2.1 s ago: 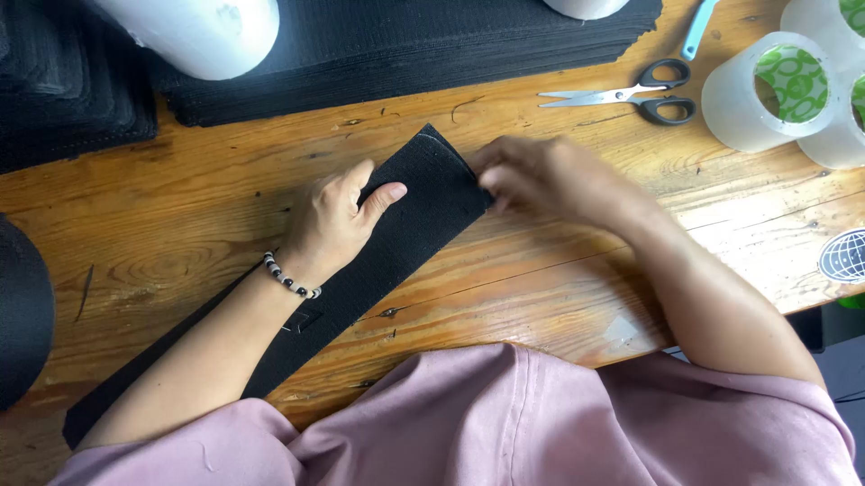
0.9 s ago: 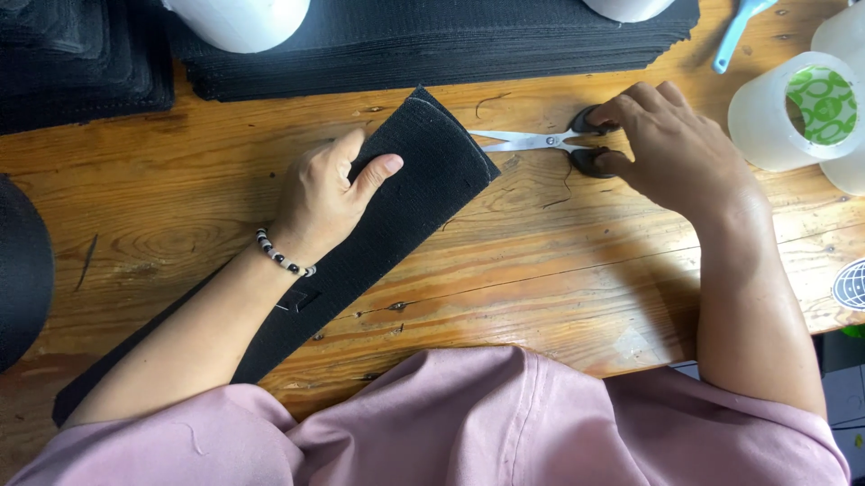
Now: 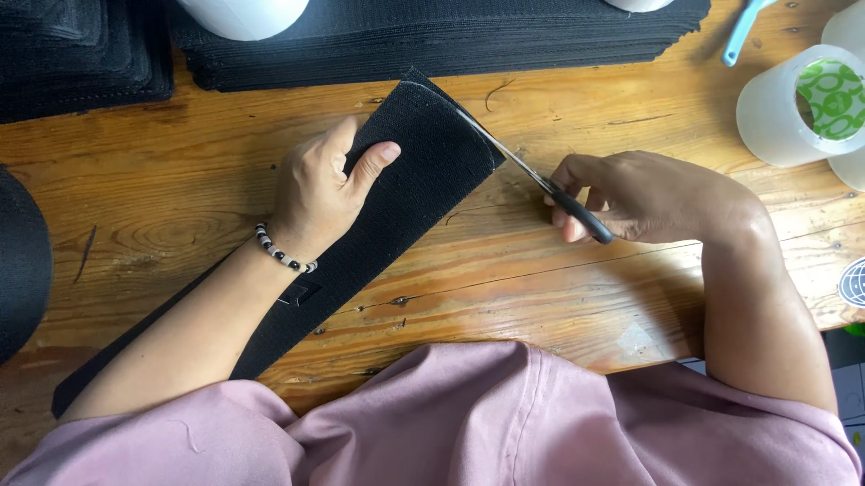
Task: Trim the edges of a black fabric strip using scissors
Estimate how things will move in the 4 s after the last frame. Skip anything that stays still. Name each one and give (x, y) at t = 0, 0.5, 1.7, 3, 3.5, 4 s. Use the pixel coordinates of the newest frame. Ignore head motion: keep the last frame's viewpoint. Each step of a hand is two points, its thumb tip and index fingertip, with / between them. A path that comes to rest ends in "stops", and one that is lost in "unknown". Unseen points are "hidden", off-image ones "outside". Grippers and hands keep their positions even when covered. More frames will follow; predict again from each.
black-handled scissors: (537, 177) (527, 177) (517, 177) stops
left hand: (391, 147)/(364, 152) (379, 137)/(338, 154) (380, 131)/(343, 155) (377, 133)/(345, 148) stops
right hand: (559, 226)/(561, 214) (561, 225)/(547, 212) (520, 239)/(542, 217) (525, 227)/(544, 212) stops

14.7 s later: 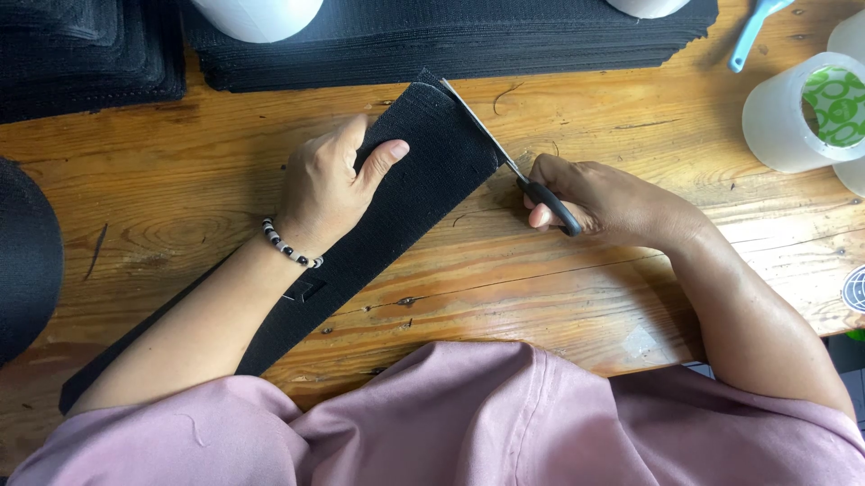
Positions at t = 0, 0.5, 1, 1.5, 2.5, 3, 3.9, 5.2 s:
left hand: (404, 136)/(365, 156) (407, 141)/(375, 154) (406, 141)/(379, 144) (403, 146)/(374, 151) (409, 143)/(367, 164) stops

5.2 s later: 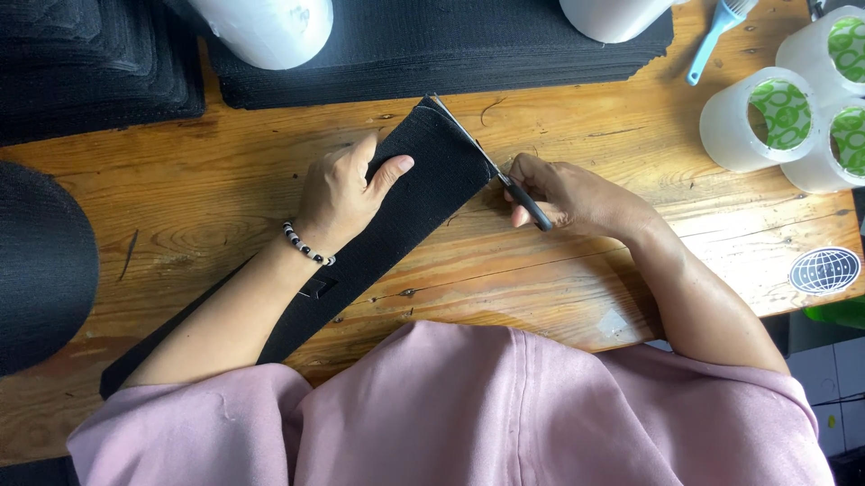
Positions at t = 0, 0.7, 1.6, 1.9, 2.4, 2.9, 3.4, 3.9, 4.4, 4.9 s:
left hand: (408, 154)/(371, 173) (411, 161)/(383, 166) (408, 163)/(385, 159) (409, 162)/(381, 164) (410, 164)/(384, 162) (405, 162)/(383, 159) (404, 156)/(379, 174) stops

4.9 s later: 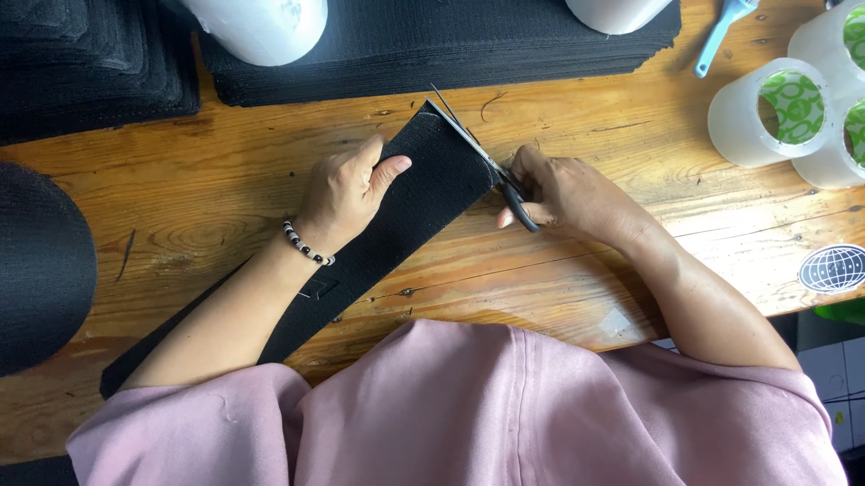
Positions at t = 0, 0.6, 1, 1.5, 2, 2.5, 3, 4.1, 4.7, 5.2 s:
left hand: (404, 157)/(378, 173) (407, 162)/(384, 169) (405, 163)/(385, 168) (411, 168)/(393, 171) stops

